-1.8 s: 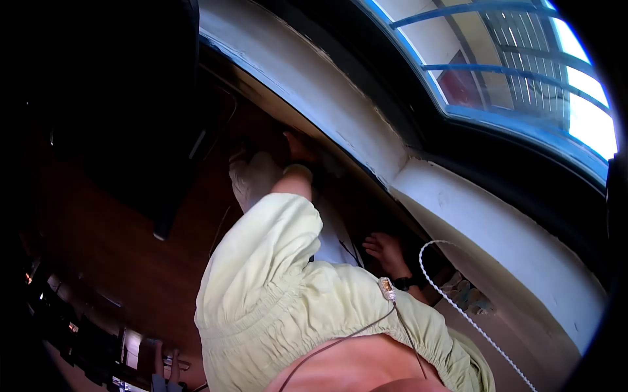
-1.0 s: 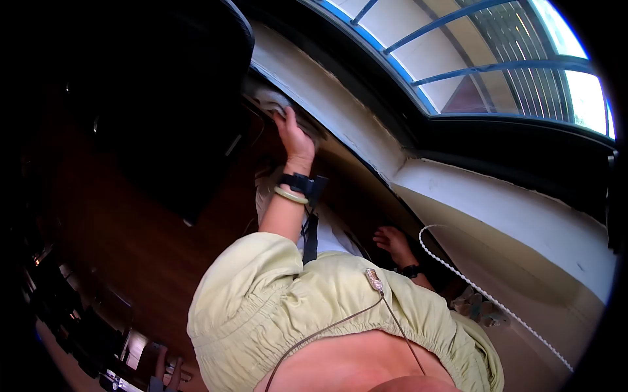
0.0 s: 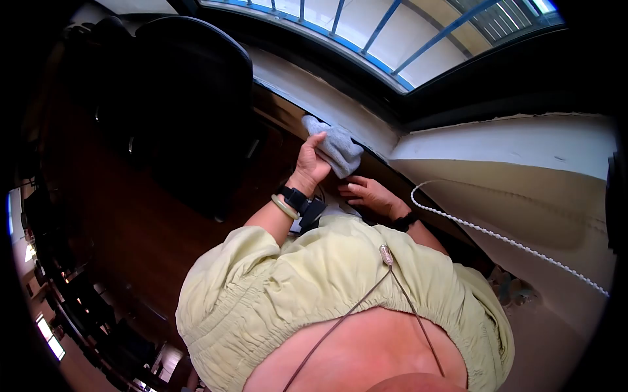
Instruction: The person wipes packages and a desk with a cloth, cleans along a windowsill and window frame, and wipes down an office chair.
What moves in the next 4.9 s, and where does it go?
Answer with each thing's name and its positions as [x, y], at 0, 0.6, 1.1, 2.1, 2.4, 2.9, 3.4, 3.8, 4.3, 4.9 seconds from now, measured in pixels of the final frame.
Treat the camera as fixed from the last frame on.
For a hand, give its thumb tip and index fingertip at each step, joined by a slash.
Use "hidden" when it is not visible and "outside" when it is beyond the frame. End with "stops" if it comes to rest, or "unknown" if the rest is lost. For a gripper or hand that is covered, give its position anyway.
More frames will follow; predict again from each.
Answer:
gray cleaning cloth: [335, 147] [271, 102] [229, 95] [340, 326] [311, 354] [278, 279] [336, 320] [309, 301] [254, 280] [218, 231]
left hand: [323, 133]/[331, 127] [215, 89]/[254, 74] [178, 90]/[200, 68] [284, 345]/[322, 331] [256, 367]/[290, 359] [227, 286]/[268, 278] [298, 344]/[328, 318] [271, 319]/[296, 302] [234, 289]/[254, 267] [196, 225]/[214, 226]
right hand: [350, 185]/[342, 182] [314, 111]/[294, 100] [266, 116]/[264, 98] [316, 328]/[316, 328] [281, 315]/[276, 309] [257, 282]/[258, 284] [345, 320]/[345, 315] [325, 291]/[323, 289] [334, 276]/[342, 270] [298, 264]/[301, 245]

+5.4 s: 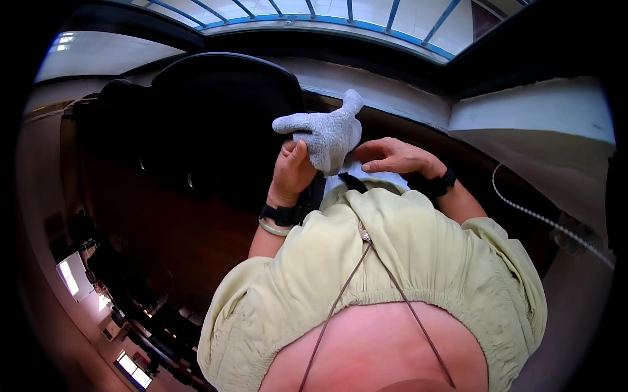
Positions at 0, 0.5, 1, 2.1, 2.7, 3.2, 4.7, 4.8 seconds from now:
gray cleaning cloth: [327, 134] [318, 151] [233, 216] [208, 153] [226, 137] [260, 89] [236, 105] [235, 109]
left hand: [297, 141]/[317, 131] [263, 157]/[300, 137] [192, 225]/[219, 198] [180, 162]/[197, 151] [193, 136]/[203, 133] [225, 78]/[237, 75] [211, 106]/[217, 103] [215, 111]/[219, 109]
right hand: [364, 170]/[357, 156] [369, 161]/[360, 152] [332, 195]/[333, 179] [227, 161]/[220, 158] [272, 139]/[268, 125] [304, 96]/[302, 77] [256, 99]/[255, 99] [258, 105]/[258, 104]

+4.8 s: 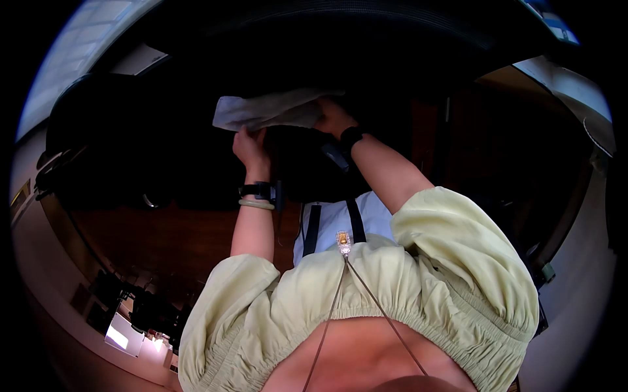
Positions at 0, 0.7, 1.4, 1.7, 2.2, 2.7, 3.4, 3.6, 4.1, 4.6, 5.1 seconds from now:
gray cleaning cloth: [275, 110] [341, 102] [327, 192] [333, 110] [348, 170] [381, 99] [377, 164] [376, 102] [339, 227] [335, 96] [317, 197]
left hand: [242, 123]/[246, 117] [314, 104]/[314, 103] [313, 195]/[311, 195] [306, 113]/[302, 109] [334, 180]/[339, 172] [363, 105]/[368, 104] [354, 165]/[368, 159] [347, 107]/[358, 98] [323, 228]/[324, 228] [316, 110]/[315, 103] [323, 209]/[321, 207]
right hand: [314, 92]/[306, 92] [367, 107]/[368, 100] [340, 182]/[334, 182] [363, 106]/[367, 105] [367, 174]/[356, 167] [398, 114]/[397, 109] [396, 169]/[390, 160] [392, 121]/[388, 105] [353, 232]/[354, 230] [352, 114]/[345, 99] [334, 217]/[330, 213]

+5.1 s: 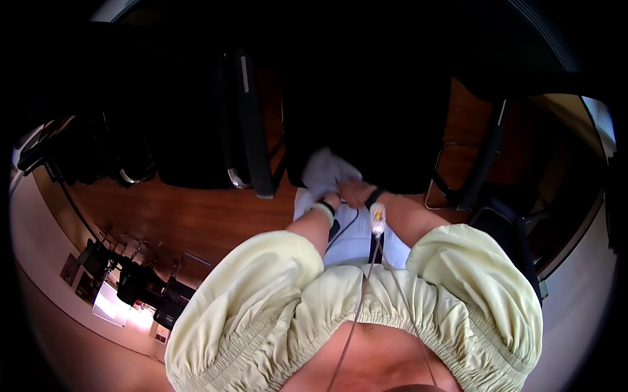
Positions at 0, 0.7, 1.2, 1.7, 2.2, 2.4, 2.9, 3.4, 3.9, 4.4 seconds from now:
gray cleaning cloth: [328, 171] [363, 79] [377, 187] [419, 103] [388, 182] [396, 96] [295, 117] [350, 214] [390, 126] [384, 205]
left hand: [332, 185]/[329, 182] [332, 93]/[338, 77] [360, 193]/[364, 191] [393, 125]/[406, 113] [365, 183]/[375, 179] [359, 104]/[371, 90] [317, 159]/[313, 145] [342, 238]/[341, 235] [358, 143]/[373, 126] [357, 212]/[360, 204]
right hand: [347, 200]/[342, 194] [379, 108]/[371, 92] [396, 186]/[393, 186] [426, 137]/[429, 124] [409, 183]/[409, 181] [419, 107]/[423, 94] [307, 129]/[296, 117] [353, 230]/[354, 226] [421, 129]/[416, 117] [409, 209]/[404, 198]

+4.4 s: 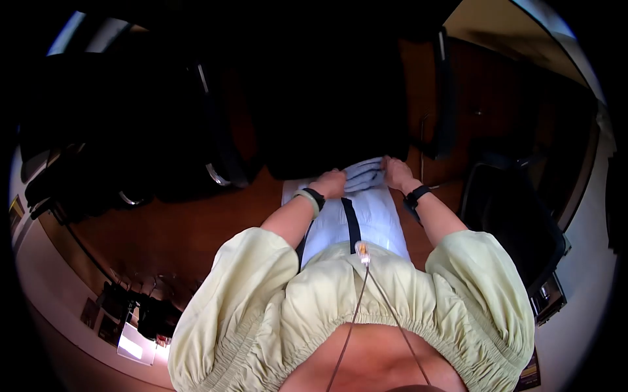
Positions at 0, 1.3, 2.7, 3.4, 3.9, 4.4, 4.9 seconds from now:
gray cleaning cloth: [364, 174] hidden outside outside outside outside outside
black mesh-back office chair: [326, 69] [329, 41] [292, 308] [290, 354] [301, 357] [304, 368] [304, 368]

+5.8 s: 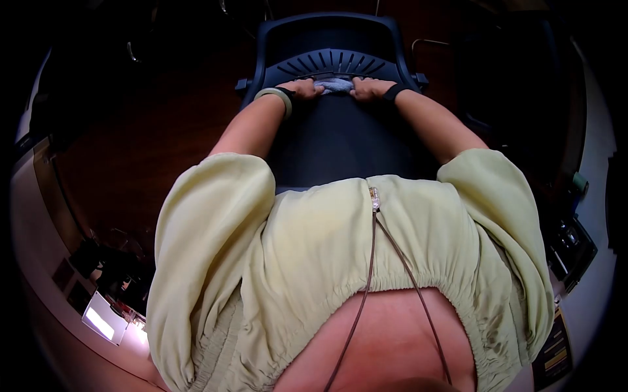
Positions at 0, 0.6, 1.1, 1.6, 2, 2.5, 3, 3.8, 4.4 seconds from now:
gray cleaning cloth: [336, 86] [332, 138] [362, 94] [373, 122] [222, 74] [231, 78] [267, 34] [261, 20] [276, 14]
left hand: [324, 87]/[312, 80] [317, 162]/[306, 148] [336, 98]/[340, 92] [346, 134]/[344, 129] [187, 115]/[188, 102] [220, 105]/[216, 100] [249, 52]/[248, 52] [257, 36]/[251, 31] [280, 29]/[280, 21]
right hand: [351, 92]/[355, 84] [365, 145]/[356, 144] [389, 95]/[389, 94] [405, 149]/[409, 147] [273, 71]/[257, 67] [258, 83]/[251, 85] [285, 45]/[276, 45] [260, 38]/[266, 31] [305, 27]/[307, 26]

